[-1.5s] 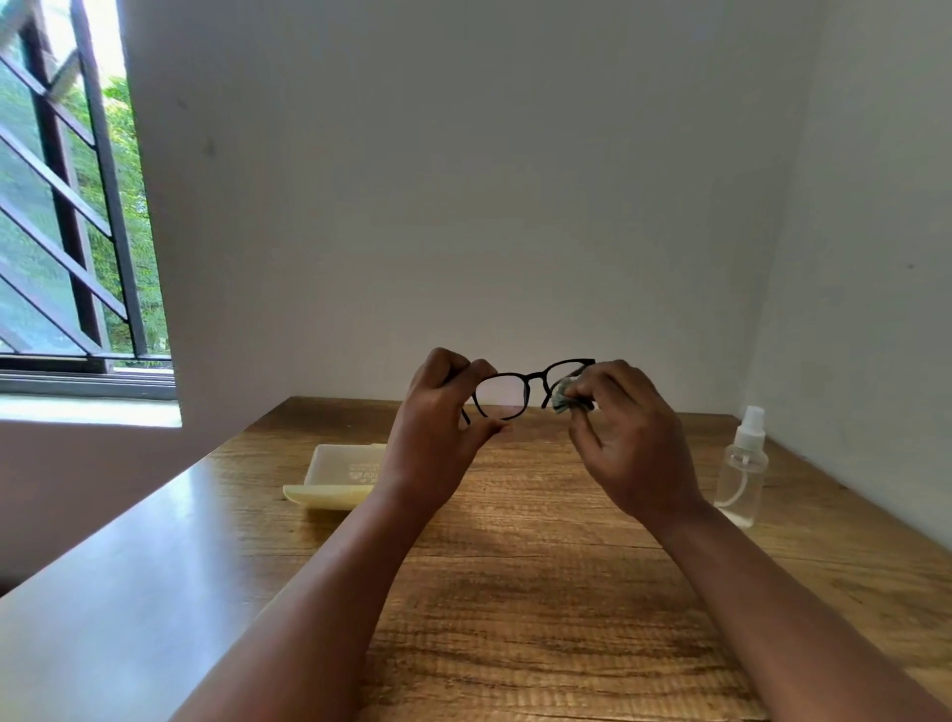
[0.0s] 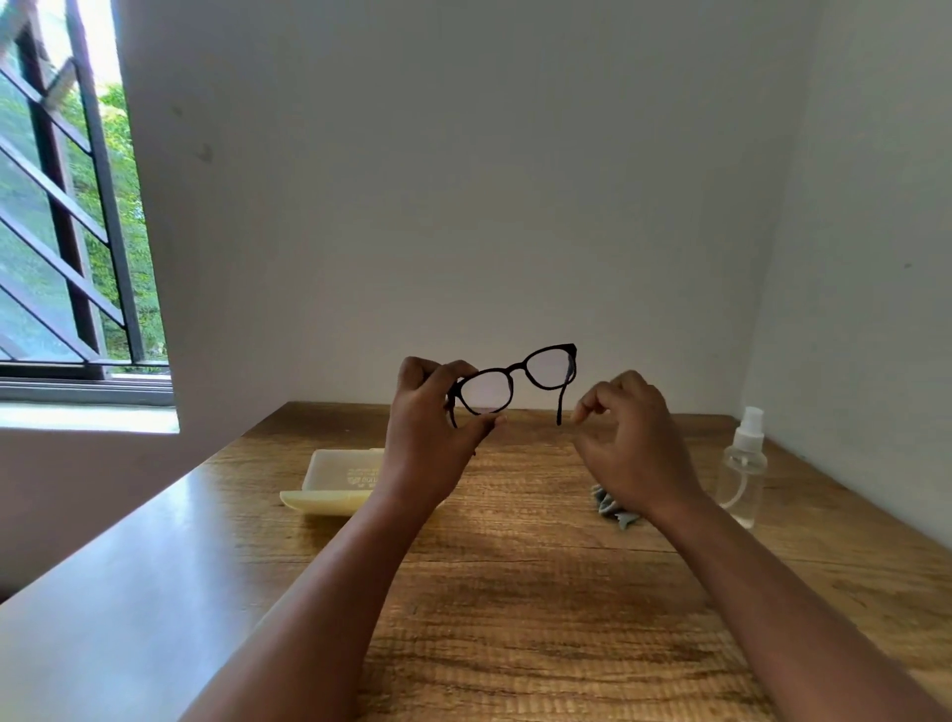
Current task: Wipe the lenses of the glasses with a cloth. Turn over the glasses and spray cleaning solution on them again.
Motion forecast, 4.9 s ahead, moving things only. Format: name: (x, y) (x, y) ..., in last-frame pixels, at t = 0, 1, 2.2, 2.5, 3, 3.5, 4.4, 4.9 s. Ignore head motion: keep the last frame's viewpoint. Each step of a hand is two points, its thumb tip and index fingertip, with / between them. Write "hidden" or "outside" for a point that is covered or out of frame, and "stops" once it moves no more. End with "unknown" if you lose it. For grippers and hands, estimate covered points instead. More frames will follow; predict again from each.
black-framed glasses: (516, 368) (521, 397) (538, 398) (537, 395) (521, 374) (513, 374) (521, 385) (524, 386)
clear spray bottle: (742, 472) (742, 472) (742, 472) (742, 472) (734, 439) (727, 412) (594, 427) (603, 413)
left hand: (504, 419)/(479, 368) (553, 445)/(531, 415) (508, 443)/(500, 385) (504, 443)/(499, 381) (493, 426)/(480, 368) (489, 423)/(473, 370) (493, 434)/(479, 379) (495, 435)/(481, 380)
right hand: (580, 429)/(577, 422) (566, 397)/(541, 415) (611, 378)/(612, 387) (610, 377)/(613, 386) (707, 438)/(709, 361) (718, 460)/(735, 384) (583, 438)/(571, 365) (594, 424)/(590, 360)

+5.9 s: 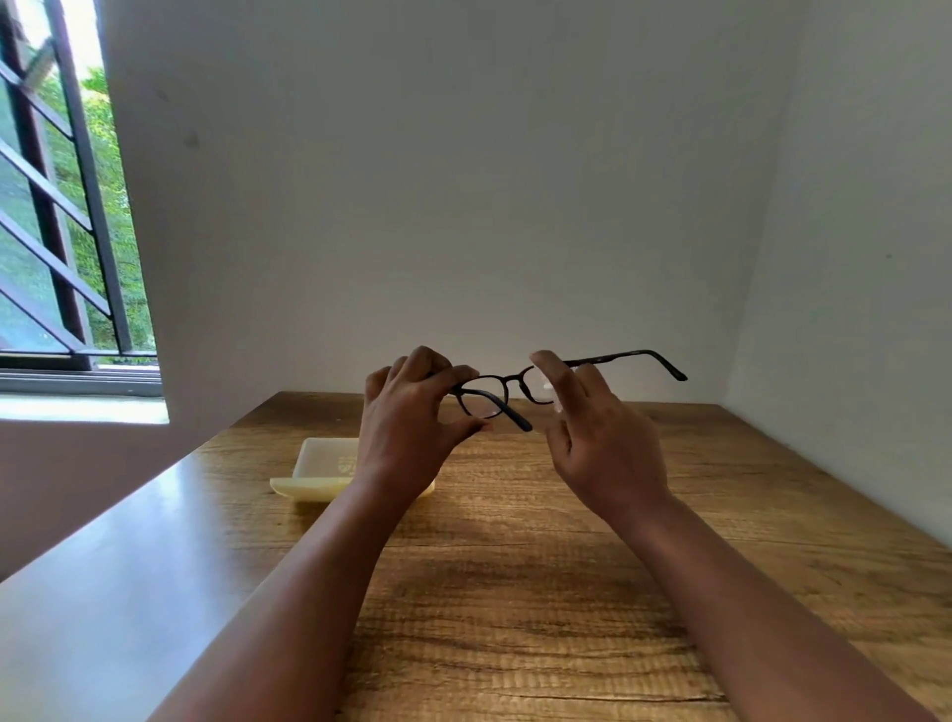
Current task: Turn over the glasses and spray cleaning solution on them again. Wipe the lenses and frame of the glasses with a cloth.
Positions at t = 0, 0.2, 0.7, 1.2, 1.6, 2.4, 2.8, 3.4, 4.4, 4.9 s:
black-framed glasses: (513, 378) (500, 369) (503, 369) (504, 368) (503, 368) (502, 368) (508, 376) (524, 373) (527, 375) (529, 366)
grey-green cleaning cloth: (605, 489) (605, 489) (605, 489) (605, 489) (605, 489) (523, 427) (516, 388) (499, 396) (505, 386) (491, 402)
clear spray bottle: (552, 396) (558, 411) (726, 405) (722, 432) (719, 456) stops
right hand: (557, 421)/(542, 352) (544, 424)/(548, 370) (706, 420)/(719, 400) (702, 421)/(765, 365) (605, 425)/(608, 400) (518, 437)/(511, 426) (521, 410)/(511, 394) (518, 431)/(494, 401) (535, 409)/(518, 386) (520, 410)/(501, 373)

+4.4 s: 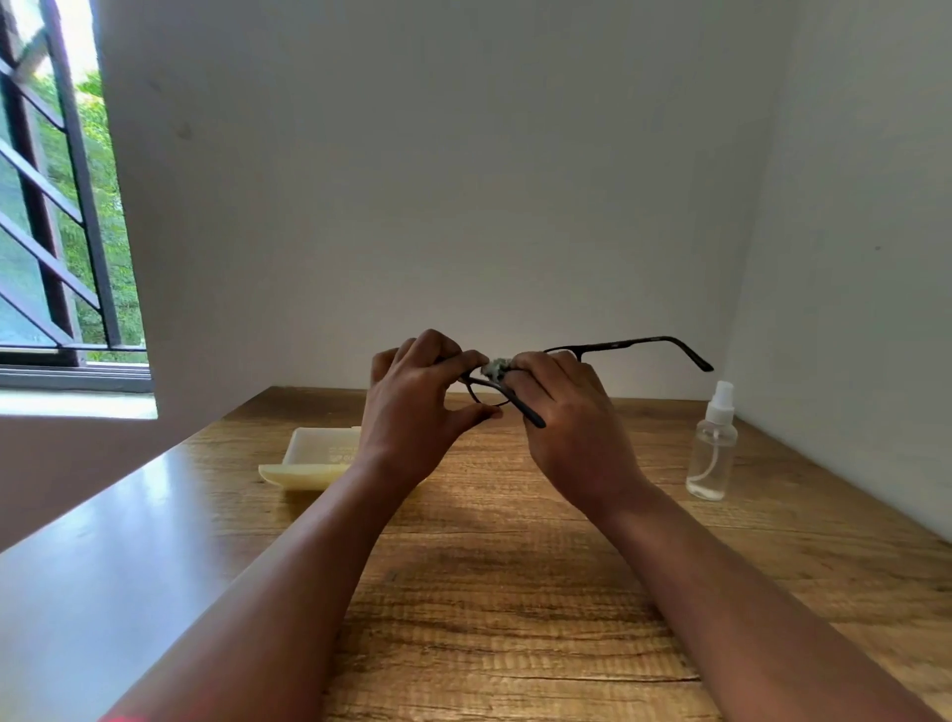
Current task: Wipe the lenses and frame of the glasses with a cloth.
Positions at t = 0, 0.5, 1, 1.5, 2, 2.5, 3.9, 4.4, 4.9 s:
black-framed glasses: (521, 362) (522, 354) (521, 353) (516, 356) (512, 355) (517, 355) (517, 355) (515, 352) (508, 347)
grey-green cleaning cloth: (498, 369) (485, 386) (488, 383) (484, 382) (484, 374) (486, 383) (502, 405) (498, 400) (541, 363)
left hand: (497, 412)/(482, 359) (492, 397)/(477, 353) (485, 400)/(474, 355) (481, 400)/(471, 353) (481, 399)/(470, 355) (481, 396)/(473, 353) (487, 406)/(473, 352) (486, 401)/(471, 349) (490, 399)/(468, 346)
right hand: (529, 397)/(511, 374) (513, 397)/(494, 360) (511, 405)/(492, 363) (511, 415)/(485, 368) (507, 418)/(474, 369) (512, 412)/(487, 376) (520, 405)/(510, 378) (521, 408)/(503, 371) (561, 372)/(551, 349)

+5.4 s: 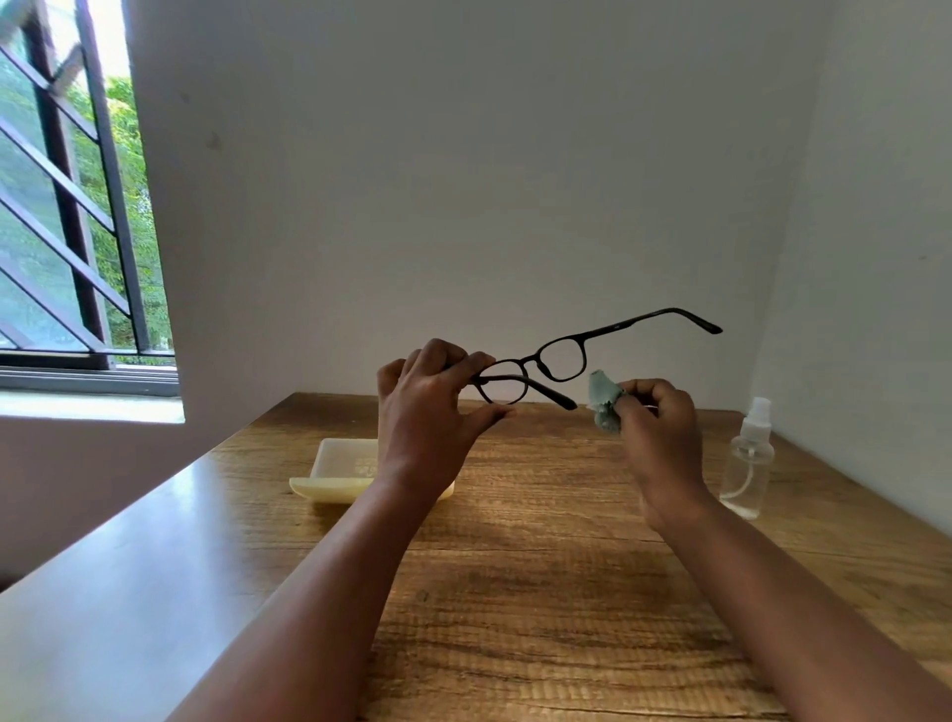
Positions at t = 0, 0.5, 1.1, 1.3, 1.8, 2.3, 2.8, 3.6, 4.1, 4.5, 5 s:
black-framed glasses: (530, 359) (530, 361) (537, 365) (538, 368) (557, 367) (552, 373) (545, 368) stops
grey-green cleaning cloth: (604, 400) (598, 431) (603, 396) (605, 394) (595, 381) (595, 385) (567, 377) (593, 383) (585, 388) (597, 390) (595, 394)
left hand: (515, 407)/(489, 359) (515, 409)/(490, 360) (511, 415)/(495, 363) (514, 415)/(497, 364) (524, 414)/(513, 365) (523, 423)/(515, 368) (535, 418)/(516, 369) stops
right hand: (619, 391)/(615, 390) (622, 411)/(602, 421) (622, 395)/(599, 375) (621, 386)/(605, 368) (600, 382)/(631, 378) (601, 381)/(632, 365) (575, 386)/(569, 360) (615, 401)/(597, 373) (608, 405)/(590, 379) (607, 413)/(603, 379) (602, 416)/(597, 380)

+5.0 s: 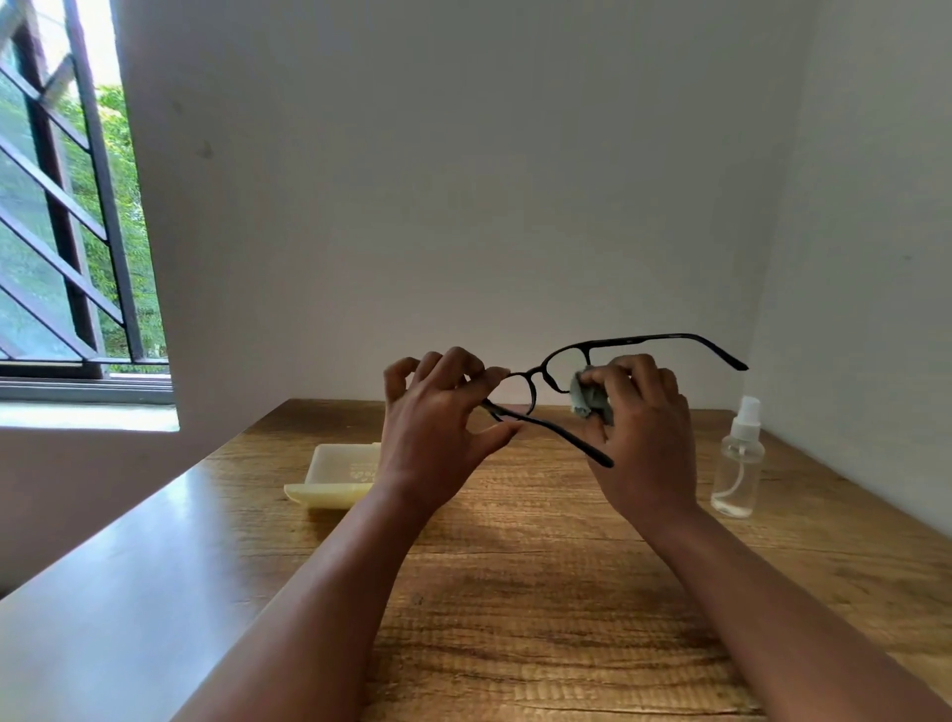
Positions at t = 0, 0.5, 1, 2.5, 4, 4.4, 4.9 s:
grey-green cleaning cloth: (588, 396) (580, 393) (582, 377) (574, 379) (582, 404) (575, 393) (581, 410)
left hand: (522, 417)/(507, 377) (519, 416)/(502, 374) (529, 419)/(511, 376) (528, 416)/(505, 373) (529, 416)/(507, 373) (538, 424)/(519, 380) (539, 426)/(522, 381)
right hand: (594, 417)/(589, 382) (605, 410)/(585, 374) (610, 400)/(592, 350) (586, 405)/(583, 360) (621, 377)/(594, 371) (586, 391)/(599, 371) (598, 379)/(618, 373)

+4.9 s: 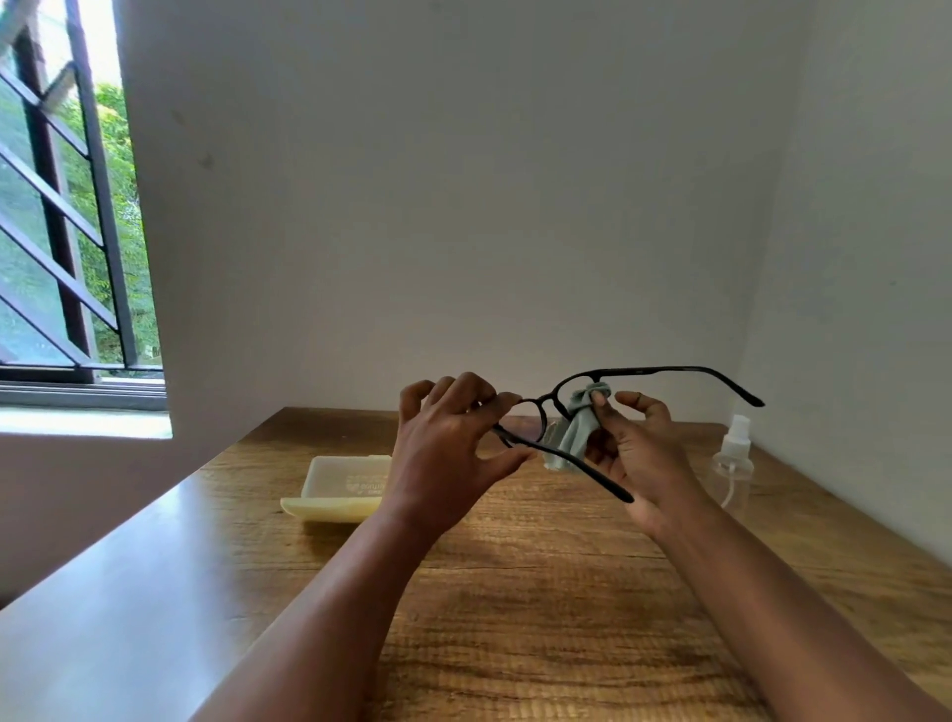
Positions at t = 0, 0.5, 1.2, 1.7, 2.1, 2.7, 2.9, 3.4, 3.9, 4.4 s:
black-framed glasses: (546, 397) (552, 409) (553, 406) (560, 410) (559, 418) stops
grey-green cleaning cloth: (576, 426) (582, 431) (586, 425) (593, 428) (588, 442) (594, 445) (601, 436) (599, 438) (588, 452) (596, 441)
left hand: (536, 444)/(518, 398) (537, 456)/(524, 409) (539, 458)/(525, 407) (545, 457)/(530, 413) (544, 467)/(531, 421) (547, 464)/(533, 418) (556, 465)/(539, 416) (540, 465)/(530, 414) (532, 469)/(527, 415) (541, 469)/(530, 423)
right hand: (593, 396)/(612, 390) (576, 418)/(612, 388) (575, 418)/(626, 369) (597, 394)/(638, 383) (578, 420)/(626, 380) (580, 416)/(624, 383) (601, 402)/(626, 389) (587, 409)/(626, 386) (579, 427)/(614, 384) (586, 406)/(617, 395)

